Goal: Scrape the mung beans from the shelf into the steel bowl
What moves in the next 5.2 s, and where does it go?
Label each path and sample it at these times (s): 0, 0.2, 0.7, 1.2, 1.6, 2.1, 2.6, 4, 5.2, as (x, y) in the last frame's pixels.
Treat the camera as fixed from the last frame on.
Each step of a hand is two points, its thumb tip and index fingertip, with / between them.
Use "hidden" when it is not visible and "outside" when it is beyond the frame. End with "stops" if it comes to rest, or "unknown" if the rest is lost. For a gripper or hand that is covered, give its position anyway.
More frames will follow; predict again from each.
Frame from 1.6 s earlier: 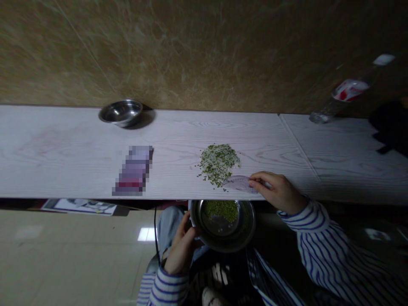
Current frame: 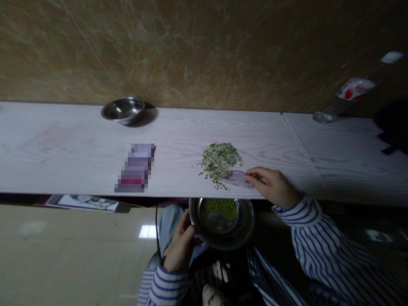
clear plastic protractor scraper: (238, 178) (235, 180) (234, 182) (224, 188) (230, 186) (232, 178) (232, 181) (228, 188) (228, 176)
right hand: (246, 177)/(244, 178) (245, 178)/(243, 179) (244, 180)/(241, 181) (236, 185)/(234, 186) (241, 186)/(239, 187) (241, 178)/(239, 177) (240, 180)/(238, 180) (240, 189)/(238, 189) (236, 177)/(234, 177)

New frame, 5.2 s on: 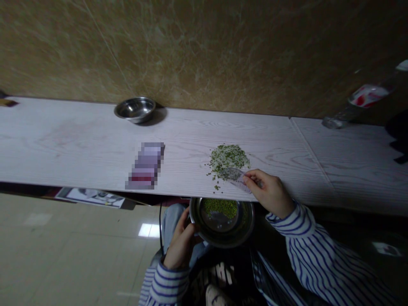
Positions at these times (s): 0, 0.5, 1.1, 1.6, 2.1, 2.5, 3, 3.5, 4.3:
clear plastic protractor scraper: (236, 178) (237, 181) (236, 181) (235, 184) (239, 185) (237, 187) (239, 186) (236, 187) (231, 184)
right hand: (245, 179)/(243, 179) (245, 182)/(243, 181) (244, 181)/(243, 181) (245, 184)/(242, 183) (248, 185)/(246, 185) (246, 186)/(245, 186) (249, 185)/(247, 185) (247, 187)/(245, 187) (242, 184)/(239, 183)

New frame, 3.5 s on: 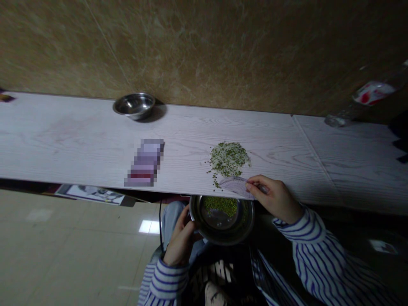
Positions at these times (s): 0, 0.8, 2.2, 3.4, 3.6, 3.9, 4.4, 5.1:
clear plastic protractor scraper: (237, 185) (231, 182) (235, 176) (233, 175) (227, 173) (200, 174) (143, 171) (171, 147)
steel bowl with mung beans: (222, 216) (221, 216) (220, 216) (206, 217) (201, 218) (185, 218) (167, 218) (171, 219)
left hand: (200, 219)/(196, 202) (199, 220)/(194, 203) (197, 220)/(194, 202) (183, 224)/(180, 207) (176, 227)/(173, 209) (162, 233)/(161, 213) (144, 239)/(144, 221) (147, 236)/(148, 220)
right hand: (248, 185)/(246, 186) (242, 182)/(240, 182) (244, 178)/(243, 179) (241, 175)/(240, 176) (236, 174)/(235, 175) (217, 170)/(216, 172) (153, 166)/(153, 168) (182, 143)/(184, 143)

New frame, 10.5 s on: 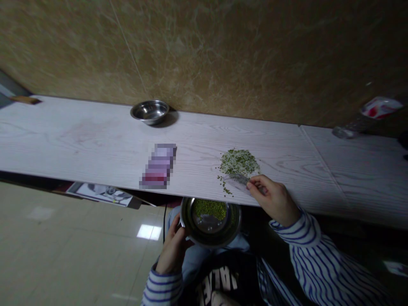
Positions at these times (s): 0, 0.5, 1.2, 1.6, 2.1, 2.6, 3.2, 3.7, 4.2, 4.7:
clear plastic protractor scraper: (240, 183) (243, 181) (239, 181) (240, 181) (237, 183) (234, 179) (227, 180) (230, 185) (218, 192) (230, 187)
steel bowl with mung beans: (211, 219) (211, 219) (211, 219) (211, 220) (210, 220) (210, 219) (209, 218) (217, 218) (213, 220) (215, 226)
left hand: (189, 224)/(185, 210) (190, 224)/(186, 210) (190, 224)/(187, 210) (190, 224)/(186, 210) (190, 225)/(184, 210) (189, 225)/(183, 210) (188, 222)/(184, 206) (197, 222)/(193, 205) (192, 224)/(188, 208) (196, 234)/(190, 217)
right hand: (249, 185)/(248, 185) (252, 185)/(251, 185) (248, 185)/(248, 186) (249, 186)/(248, 187) (248, 185)/(248, 186) (243, 182)/(243, 182) (238, 181)/(235, 180) (240, 187)/(240, 188) (230, 190)/(228, 192) (241, 188)/(240, 187)

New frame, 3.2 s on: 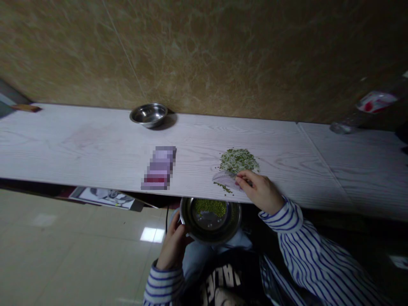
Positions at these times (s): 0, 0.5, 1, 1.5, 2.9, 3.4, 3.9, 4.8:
clear plastic protractor scraper: (226, 179) (230, 184) (218, 191) (230, 186) (275, 165) (268, 172) (246, 173) (242, 153)
steel bowl with mung beans: (211, 218) (219, 217) (215, 219) (217, 225) (235, 215) (234, 218) (235, 217) (237, 215)
left hand: (190, 222)/(185, 207) (199, 221)/(194, 206) (194, 224)/(189, 208) (198, 234)/(192, 217) (214, 210)/(211, 200) (214, 214)/(211, 202) (212, 212)/(211, 199) (213, 206)/(212, 196)
right hand: (238, 179)/(234, 179) (240, 186)/(239, 186) (230, 189)/(229, 190) (241, 186)/(240, 186) (286, 169)/(286, 169) (277, 177)/(275, 173) (257, 173)/(251, 169) (252, 154)/(248, 151)

